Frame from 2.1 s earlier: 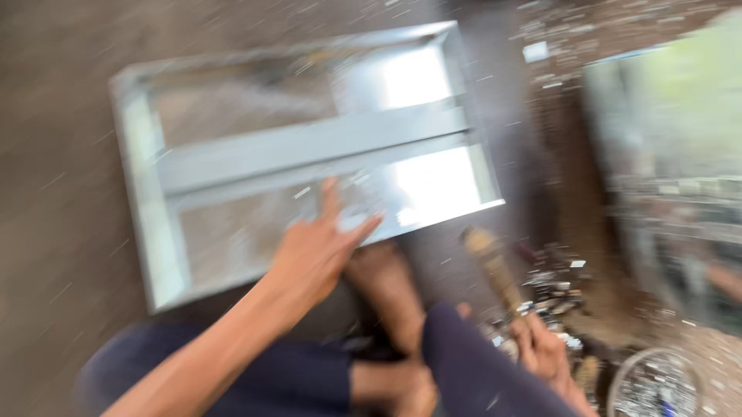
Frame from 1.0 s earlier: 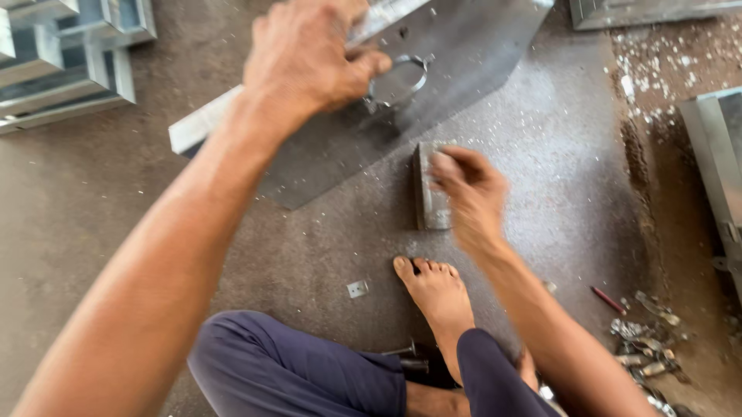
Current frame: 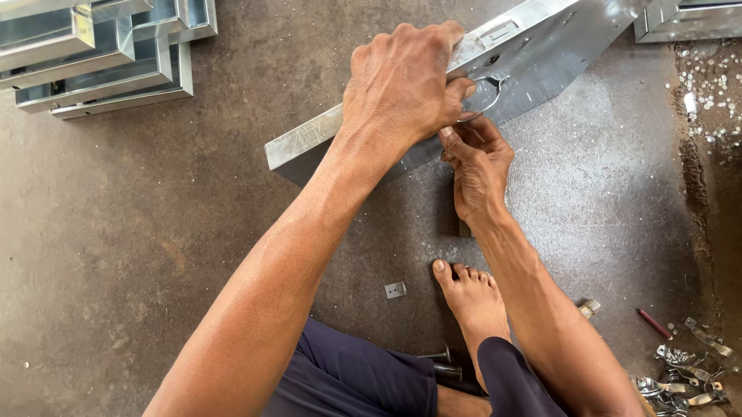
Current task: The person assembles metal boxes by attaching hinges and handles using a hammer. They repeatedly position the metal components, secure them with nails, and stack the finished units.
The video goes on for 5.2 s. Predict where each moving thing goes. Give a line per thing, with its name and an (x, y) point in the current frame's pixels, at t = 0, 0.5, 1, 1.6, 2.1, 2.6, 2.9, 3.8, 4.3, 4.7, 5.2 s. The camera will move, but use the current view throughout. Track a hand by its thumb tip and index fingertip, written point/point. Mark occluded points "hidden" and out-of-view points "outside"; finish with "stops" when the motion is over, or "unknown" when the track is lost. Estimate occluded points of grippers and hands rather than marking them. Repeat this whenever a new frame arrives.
shiny metal box lid with wide grey rib: (470, 93) (480, 97) (528, 208) (530, 191) (528, 192) (526, 193) (526, 195) (529, 195) (445, 172) (389, 131) (389, 131)
wooden-handled hammer: (603, 336) (603, 336) (603, 336) (603, 336) (639, 396) (588, 290) (570, 286) (568, 307) (640, 388) (620, 355) (620, 355)
small metal latch plate: (395, 290) (395, 290) (395, 290) (395, 290) (395, 290) (395, 290) (395, 290) (395, 290) (395, 290) (395, 290) (412, 285)
left hand: (468, 85)/(452, 51) (440, 137)/(467, 75) (500, 300)/(548, 262) (483, 290)/(526, 249) (492, 280)/(527, 248) (479, 280)/(521, 253) (481, 279)/(522, 251) (472, 282)/(514, 254) (406, 257)/(450, 208) (409, 307)/(407, 283) (399, 299)/(412, 283)
right hand: (444, 132)/(455, 120) (448, 152)/(455, 138) (554, 295)/(551, 288) (551, 295)/(540, 268) (647, 410)/(662, 390) (586, 342)/(577, 347) (580, 332)/(574, 339) (577, 357)/(574, 335) outside (690, 366)/(694, 363) (709, 362)/(714, 351)

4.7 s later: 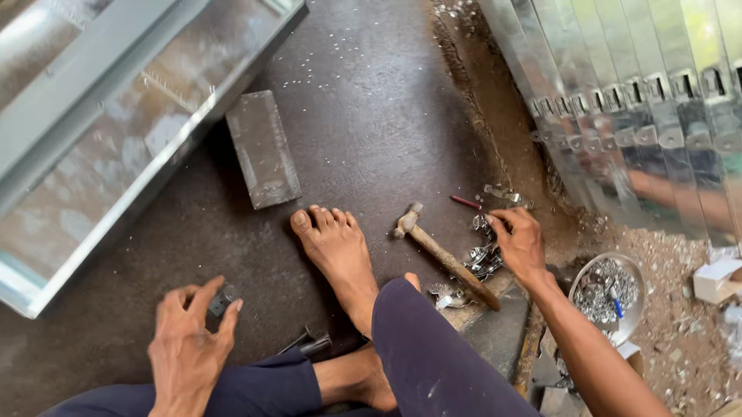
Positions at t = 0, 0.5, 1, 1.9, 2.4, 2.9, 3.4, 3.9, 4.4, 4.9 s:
shiny metal box lid with wide grey rib: (93, 93) (93, 93) (93, 93) (93, 93) (93, 93) (93, 93) (93, 93) (93, 93) (93, 93) (106, 128)
rectangular steel block: (263, 148) (263, 148) (263, 148) (263, 148) (263, 148) (263, 148) (253, 142) (253, 161) stops
small metal latch plate: (223, 301) (229, 278) (247, 269) (287, 249) (292, 257) (304, 245) (255, 251) (278, 202) (274, 208) (274, 208)
left hand: (232, 306)/(218, 282) (218, 303)/(226, 278) (221, 292)/(233, 275) (290, 255)/(289, 241) (306, 266)/(293, 244) (308, 263)/(299, 241) (265, 257)/(263, 240) (283, 222)/(279, 197) (208, 209)/(195, 185) (181, 238)/(195, 215)
right hand: (491, 218)/(493, 213) (501, 208)/(502, 197) (500, 169)/(504, 165) (311, 253)/(306, 240) (325, 254)/(319, 241) (314, 253)/(314, 236) (241, 168)/(280, 114) (306, 179)/(302, 156) (309, 152)/(315, 132) (354, 130)/(351, 115)

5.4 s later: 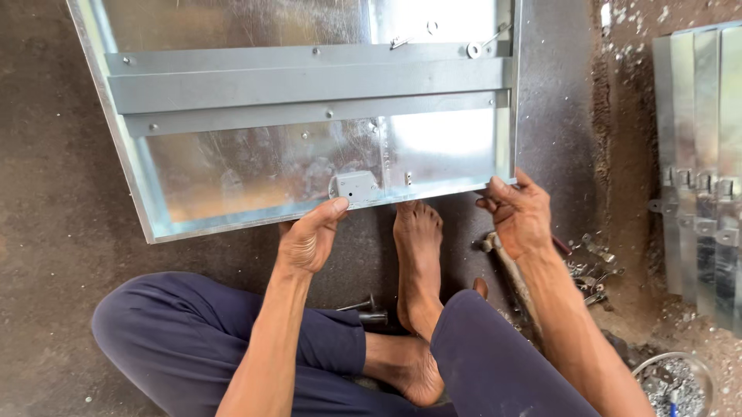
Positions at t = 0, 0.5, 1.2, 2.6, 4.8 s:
shiny metal box lid with wide grey rib: (311, 87) (315, 84) (319, 92) (321, 86) outside
wooden-handled hammer: (516, 284) (519, 278) (481, 234) (527, 222) (507, 237)
left hand: (339, 203)/(336, 186) (337, 197)/(330, 178) (339, 195)/(344, 180) (336, 186)/(335, 167) unknown
right hand: (498, 183)/(497, 172) (498, 277)/(524, 247) (492, 279)/(486, 270) (528, 264)/(524, 276) outside

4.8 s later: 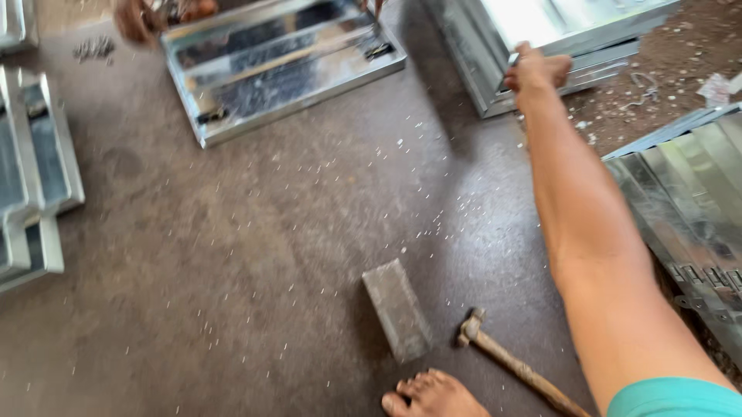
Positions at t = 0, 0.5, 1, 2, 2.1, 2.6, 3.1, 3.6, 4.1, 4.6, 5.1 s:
shiny metal box lid with tan patch: (568, 17) (503, 146) (345, 316) (358, 311) stops
curved metal handle: hidden (581, 129) (499, 181) (370, 263) (383, 269) (368, 269) (357, 282) (357, 306) outside outside (443, 406)
small metal handle clip: hidden hidden hidden hidden hidden hidden hidden hidden hidden outside (472, 407)
right hand: (516, 20)/(522, 44) (525, 261)/(521, 243) (516, 353)/(500, 338) (572, 310)/(574, 293) (608, 326)/(612, 313) (653, 363)/(667, 343) (631, 381)/(636, 374) (652, 373)/(663, 360) outside/(483, 416) outside (479, 412)/(468, 393)

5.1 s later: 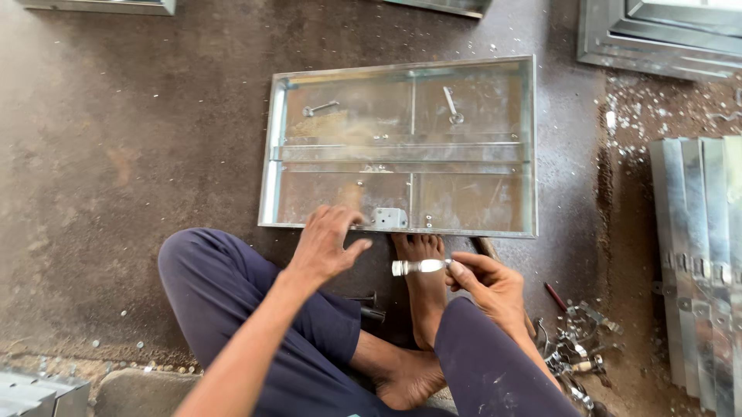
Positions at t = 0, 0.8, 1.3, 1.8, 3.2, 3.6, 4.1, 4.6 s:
shiny metal box lid with tan patch: (400, 151) (404, 47) (399, 56) (410, 95) (402, 165) (388, 166) stops
wooden-handled hammer: (493, 257) (493, 257) (493, 257) (493, 257) (499, 271) (517, 305) (471, 258) (465, 245)
curved metal handle: (421, 266) (386, 76) (385, 80) (391, 121) hidden hidden hidden hidden
small metal handle clip: (449, 264) (417, 65) (414, 67) (419, 110) hidden hidden hidden hidden
left hand: (372, 242)/(365, 223) (361, 70)/outside (352, 59)/outside (353, 73)/(364, 67) (369, 239)/(426, 217) (372, 247)/(424, 222) (371, 248)/(426, 221) (366, 252)/(422, 225)
right hand: (454, 267)/(451, 256) (421, 70)/(425, 62) (420, 72)/(426, 64) (417, 116)/(419, 111) (502, 288)/(509, 279) (523, 336)/(532, 334) (480, 294)/(472, 296) (473, 280)/(480, 306)

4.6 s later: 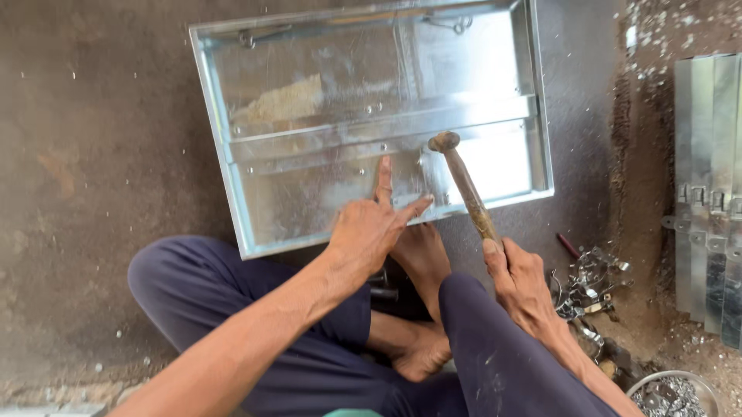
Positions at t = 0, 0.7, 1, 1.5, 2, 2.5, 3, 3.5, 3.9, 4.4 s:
shiny metal box lid with tan patch: (380, 130) (385, 123) (384, 122) (503, 31) outside outside outside (498, 44) (474, 115) (482, 114)
wooden-handled hammer: (475, 208) (682, 295) (520, 265) (533, 282) stops
curved metal handle: hidden hidden hidden (488, 82) outside outside outside hidden hidden hidden
left hand: (369, 232)/(429, 195) (371, 226)/(435, 193) (376, 220)/(435, 189) (453, 61)/outside outside outside outside (453, 119)/(514, 24) (436, 226)/(470, 178) (422, 218)/(470, 172)
right hand: (490, 249)/(497, 273) (574, 275)/(564, 264) (515, 302)/(515, 308) (652, 247)/(654, 240) (577, 165)/(578, 161) (411, 38)/(427, 26) (400, 13)/outside (422, 130)/(418, 122) (492, 202)/(481, 190) (470, 206)/(463, 196)

